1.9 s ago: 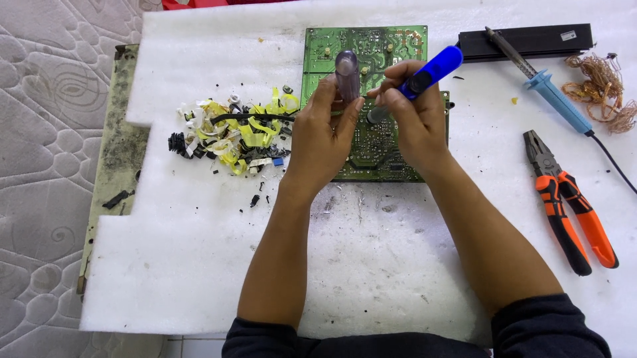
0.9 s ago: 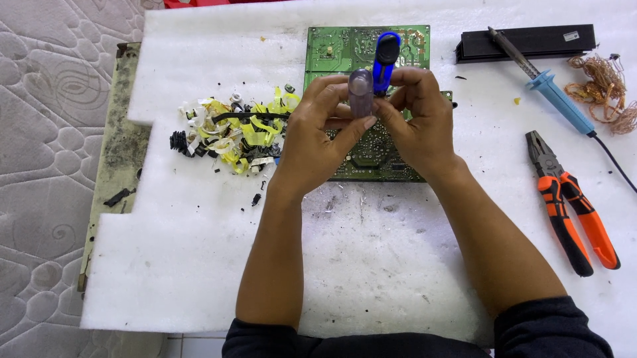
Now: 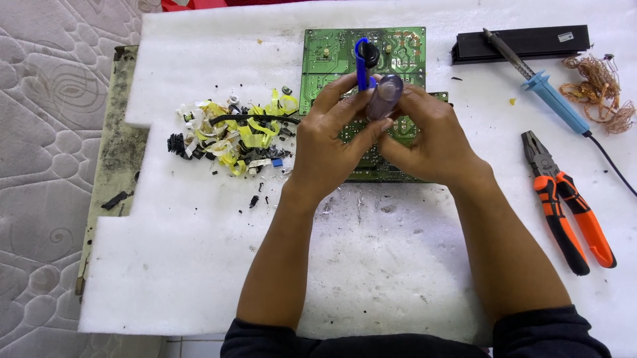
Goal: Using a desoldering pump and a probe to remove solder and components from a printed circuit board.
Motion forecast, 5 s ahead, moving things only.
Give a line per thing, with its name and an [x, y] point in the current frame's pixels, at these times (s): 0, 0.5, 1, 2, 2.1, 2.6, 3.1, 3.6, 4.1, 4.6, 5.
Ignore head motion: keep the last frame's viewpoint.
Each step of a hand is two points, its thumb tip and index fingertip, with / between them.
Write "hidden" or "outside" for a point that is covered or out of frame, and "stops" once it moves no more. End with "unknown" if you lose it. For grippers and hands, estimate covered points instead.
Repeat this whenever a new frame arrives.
blue desoldering pump: [365, 72] [374, 74] [348, 86] [279, 84] [279, 84] [295, 80] [268, 109] [272, 115] [277, 99] [277, 96] [291, 87]
clear-handled screwdriver probe: [381, 103] [403, 100] [431, 86] [416, 97] [416, 97] [411, 101] stops
left hand: [386, 126]/[374, 84] [396, 130]/[385, 87] [368, 103]/[327, 65] [292, 81]/[283, 60] [294, 80]/[284, 59] [312, 81]/[309, 66] [218, 110]/[284, 120] [232, 117]/[295, 129] [273, 85]/[282, 65] [266, 84]/[287, 76] [303, 86]/[310, 72]
right hand: [381, 131]/[370, 104] [380, 121]/[396, 68] [396, 97]/[410, 84] [385, 110]/[400, 95] [386, 109]/[400, 95] [380, 116]/[392, 102] [380, 115]/[393, 98] [381, 116]/[394, 99] [379, 116]/[392, 100] [379, 116]/[391, 101] [376, 117]/[387, 104]

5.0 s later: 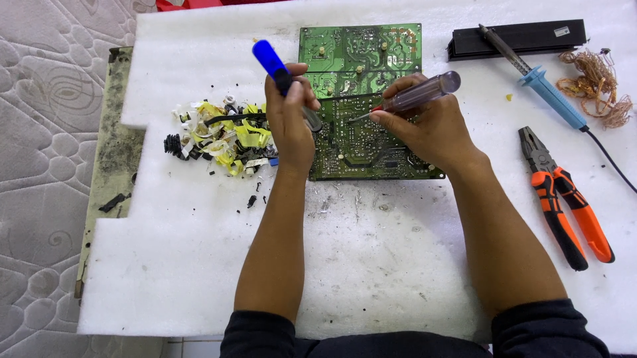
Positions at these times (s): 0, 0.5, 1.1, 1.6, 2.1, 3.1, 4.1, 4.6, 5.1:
blue desoldering pump: [287, 86] [296, 77] [274, 107] [277, 99] [286, 93] [324, 83] [288, 102] [299, 93] [309, 92]
clear-handled screwdriver probe: [404, 100] [406, 101] [433, 80] [454, 114] [427, 131] [430, 127] [425, 127] [438, 119] [442, 117]
left hand: [299, 85]/[306, 71] [313, 79]/[315, 65] [232, 103]/[296, 120] [268, 81]/[289, 75] [282, 86]/[294, 73] [340, 87]/[344, 65] [281, 87]/[291, 68] [298, 93]/[297, 72] [315, 92]/[313, 72]
right hand: [372, 115]/[383, 102] [374, 118]/[385, 101] [407, 85]/[411, 73] [452, 107]/[442, 102] [422, 126]/[415, 120] [422, 123]/[416, 117] [421, 124]/[415, 118] [433, 114]/[427, 107] [440, 110]/[434, 105]

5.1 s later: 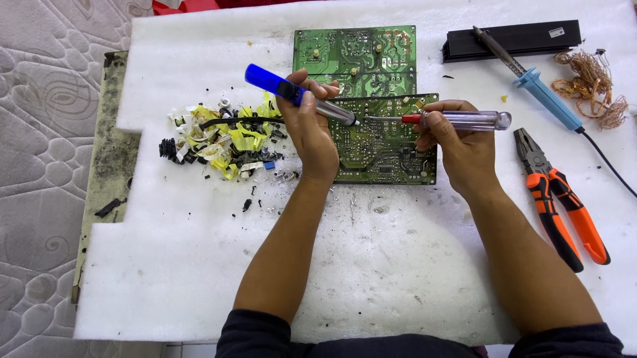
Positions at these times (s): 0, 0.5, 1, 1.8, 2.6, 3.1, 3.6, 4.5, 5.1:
blue desoldering pump: [302, 96] [309, 91] [282, 108] [277, 93] [303, 82] [269, 112] [267, 100] [283, 84] [293, 96]
left hand: [307, 96]/[305, 76] [323, 89]/[323, 68] [264, 82]/[295, 106] [272, 88]/[278, 70] [319, 84]/[316, 60] [215, 105]/[282, 123] [249, 82]/[271, 67] [292, 85]/[292, 63] [275, 98]/[317, 101]

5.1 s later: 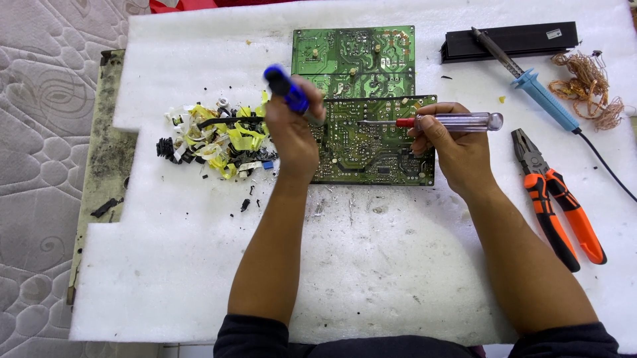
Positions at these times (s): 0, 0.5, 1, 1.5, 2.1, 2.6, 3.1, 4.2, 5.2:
blue desoldering pump: [293, 95] [279, 100] [290, 91] [300, 87] [296, 89] [277, 102] [293, 95] [316, 92] [307, 102]
clear-handled screwdriver probe: [430, 122] [430, 122] [430, 123] [430, 123] [432, 121] [448, 114] [448, 114] [472, 107] [452, 115]
left hand: [275, 98]/[317, 101] [267, 87]/[289, 82] [298, 93]/[297, 72] [315, 89]/[311, 68] [288, 88]/[316, 80] [265, 84]/[284, 77] [299, 93]/[297, 70] [330, 92]/[339, 80] [298, 89]/[310, 65]
right hand: [425, 118]/[419, 111] [425, 117]/[419, 111] [425, 117]/[418, 112] [423, 120]/[419, 114] [429, 115]/[421, 110] [448, 103]/[436, 107] [446, 104]/[437, 107] [479, 88]/[460, 100] [453, 99]/[440, 110]

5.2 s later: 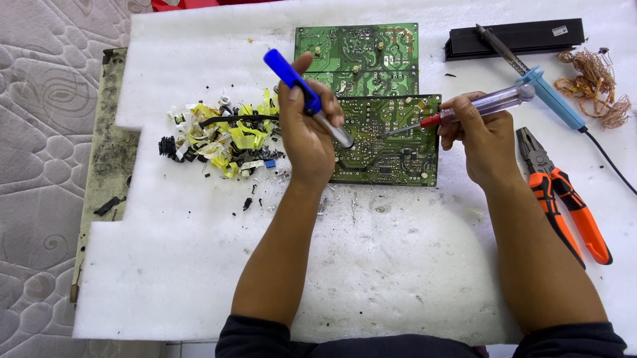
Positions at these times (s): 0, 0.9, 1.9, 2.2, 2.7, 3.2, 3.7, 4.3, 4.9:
blue desoldering pump: [310, 100] [358, 92] [313, 107] [309, 105] [323, 103] [357, 99] [348, 95] [299, 105] [287, 99]
clear-handled screwdriver probe: [456, 113] [452, 118] [446, 124] stops
left hand: [301, 87]/[313, 63] [372, 102]/[379, 72] [305, 87]/[325, 72] [301, 88]/[314, 69] [324, 96]/[332, 73] [374, 107]/[375, 79] [363, 103]/[370, 83] [285, 88]/[317, 93] [277, 78]/[296, 77]
right hand: [458, 98]/[445, 108] [448, 106]/[439, 112] [440, 115]/[437, 116] [438, 115]/[435, 117] [441, 114]/[434, 115] [439, 114]/[433, 115] [440, 115]/[433, 116] [438, 114]/[432, 115] [442, 108]/[433, 113]

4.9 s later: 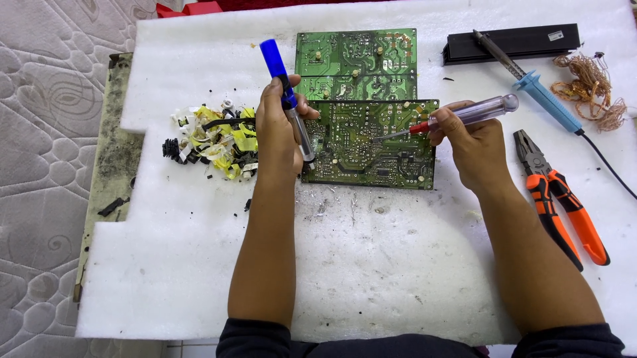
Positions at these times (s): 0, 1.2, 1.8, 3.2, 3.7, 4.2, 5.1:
blue desoldering pump: [289, 101] [278, 93] [298, 91] [296, 96] [294, 95] [297, 95] [284, 116]
clear-handled screwdriver probe: [444, 121] [432, 122] [419, 133] [412, 136] [412, 138] [412, 140] [425, 133]
left hand: [279, 81]/[297, 80] [277, 85]/[284, 70] [306, 89]/[309, 71] [311, 89]/[300, 70] [311, 89]/[298, 69] [314, 90]/[303, 70] [243, 102]/[301, 126]
right hand: [440, 110]/[432, 115] [418, 132]/[432, 112] [405, 143]/[417, 122] [400, 148]/[411, 127] [399, 150]/[410, 129] [398, 153]/[408, 131] [415, 138]/[425, 125]

